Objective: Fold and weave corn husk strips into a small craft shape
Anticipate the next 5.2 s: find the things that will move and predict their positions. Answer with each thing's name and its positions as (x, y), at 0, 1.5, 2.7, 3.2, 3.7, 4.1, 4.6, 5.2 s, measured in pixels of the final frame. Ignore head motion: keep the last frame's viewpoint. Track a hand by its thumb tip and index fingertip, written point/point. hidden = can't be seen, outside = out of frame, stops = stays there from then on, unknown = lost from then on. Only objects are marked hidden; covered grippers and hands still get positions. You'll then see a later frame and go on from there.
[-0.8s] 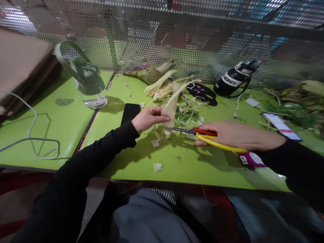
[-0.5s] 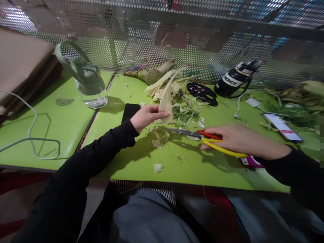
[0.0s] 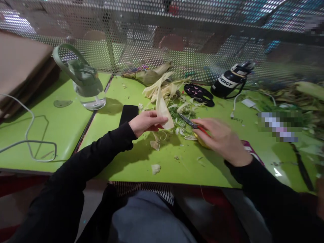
pale corn husk strip: (163, 109) (158, 117) (155, 120) (154, 121) (158, 120) (158, 118) (156, 118) (157, 121)
left hand: (168, 119)/(166, 121) (165, 130)/(164, 126) (162, 131)/(162, 129) (162, 134)/(161, 131) (166, 137)/(164, 131) (162, 132)/(165, 125) (163, 132)/(163, 130) (162, 134)/(162, 131)
right hand: (193, 130)/(189, 122) (164, 129)/(166, 125) (162, 133)/(163, 131) (163, 133)/(164, 134) (163, 133)/(164, 135) (163, 131)/(163, 131) (164, 132)/(164, 134) (164, 135)/(164, 136)

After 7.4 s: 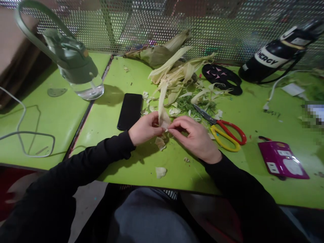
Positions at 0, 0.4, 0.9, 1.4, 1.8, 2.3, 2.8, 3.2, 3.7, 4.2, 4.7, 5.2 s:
pale corn husk strip: (163, 113) (166, 112) (164, 111) (171, 111) (165, 111) (169, 111) (169, 110) (170, 110) (165, 113) stops
left hand: (166, 131)/(167, 122) (169, 129)/(169, 122) (167, 127)/(167, 120) (174, 131)/(170, 123) (169, 126)/(170, 123) (174, 129)/(171, 124) (171, 126)/(170, 125) (169, 123)/(169, 124) (168, 117)/(166, 121) (161, 110)/(166, 118) (167, 129)/(170, 118) (167, 125)/(171, 127)
right hand: (169, 128)/(170, 130) (170, 128)/(171, 129) (172, 129)/(169, 127) (172, 126)/(175, 126) (173, 127)/(176, 124) (174, 125)/(176, 126) (173, 125)/(177, 116) (173, 126)/(175, 123) (170, 131)/(169, 131) (169, 131)/(169, 131) (169, 130)/(168, 126) (173, 127)/(170, 126)

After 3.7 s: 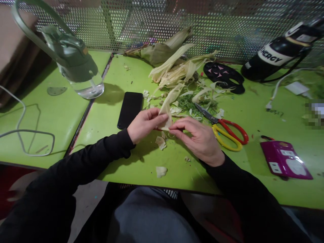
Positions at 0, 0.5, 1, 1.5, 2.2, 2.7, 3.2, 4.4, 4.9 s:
left hand: (168, 116)/(166, 120) (162, 108)/(166, 116) (167, 128)/(171, 117) (168, 124)/(172, 126) (165, 117)/(164, 117) (168, 123)/(169, 116) (169, 125)/(171, 117) (170, 122)/(172, 114) (169, 126)/(174, 113)
right hand: (170, 130)/(169, 130) (170, 130)/(169, 130) (170, 129)/(169, 125) (174, 126)/(171, 125) (172, 128)/(167, 124) (176, 127)/(172, 131) (170, 128)/(176, 118) (174, 125)/(175, 120) (173, 127)/(173, 127)

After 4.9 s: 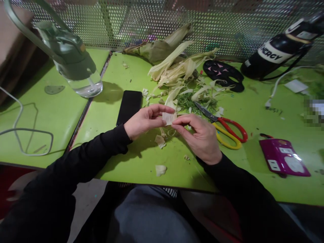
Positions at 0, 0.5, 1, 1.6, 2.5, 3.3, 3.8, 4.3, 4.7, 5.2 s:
pale corn husk strip: (170, 111) (173, 104) (174, 103) (176, 103) (170, 114) (174, 123) (172, 132) stops
left hand: (169, 124)/(174, 112) (174, 124)/(168, 122) (172, 121)/(171, 119) (174, 125)/(175, 119) (169, 130)/(168, 129) (164, 134)/(166, 132) (166, 145)/(163, 144) stops
right hand: (172, 125)/(172, 125) (175, 124)/(177, 125) (176, 123)/(178, 121) (179, 121)/(179, 118) (172, 132)/(172, 131) (178, 139)/(179, 137) (171, 148)/(170, 146) (172, 148)/(172, 150) stops

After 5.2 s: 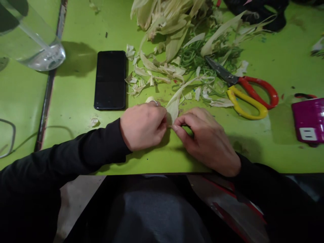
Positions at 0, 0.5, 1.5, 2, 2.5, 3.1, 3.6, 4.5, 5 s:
pale corn husk strip: (174, 107) (175, 101) (168, 104) (168, 98) (165, 101) (167, 98) (173, 89) (177, 95) (176, 95)
left hand: (164, 122)/(160, 123) (166, 118)/(166, 123) (163, 124)/(161, 123) (164, 120)/(165, 121) (162, 122)/(162, 123) (164, 119)/(160, 120) (161, 109)/(165, 107) (168, 104)/(164, 108) (171, 104)/(168, 102)
right hand: (174, 125)/(176, 129) (176, 125)/(176, 126) (175, 127)/(171, 128) (173, 121)/(173, 124) (171, 117)/(177, 122) (174, 121)/(175, 120) (173, 113)/(178, 116) (176, 110)/(176, 110) (176, 110)/(177, 108)

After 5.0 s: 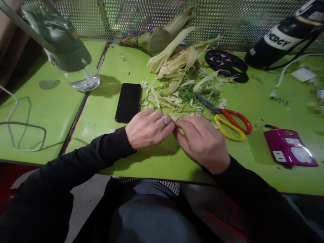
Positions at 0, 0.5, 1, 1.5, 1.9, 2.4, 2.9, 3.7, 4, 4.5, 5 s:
pale corn husk strip: (176, 117) (177, 121) (177, 124) (181, 129) (174, 122) (176, 123) (175, 124) (174, 124) (174, 125) (175, 123) (179, 134)
left hand: (173, 123)/(171, 121) (172, 122)/(170, 120) (171, 122)/(171, 121) (169, 122)/(170, 121) (173, 123)/(171, 123) (175, 125)/(176, 128) (170, 125)/(173, 125) (171, 123)/(167, 123) (170, 124)/(168, 122) (169, 124)/(168, 123) (174, 127)/(171, 129)
right hand: (176, 128)/(176, 126) (176, 128)/(178, 128) (178, 128)/(176, 125) (173, 130)/(178, 122) (176, 125)/(175, 120) (178, 124)/(173, 120) (178, 123)/(177, 123) (174, 127)/(175, 124) (173, 128)/(176, 123) (174, 126)/(176, 127) (181, 122)/(175, 113)

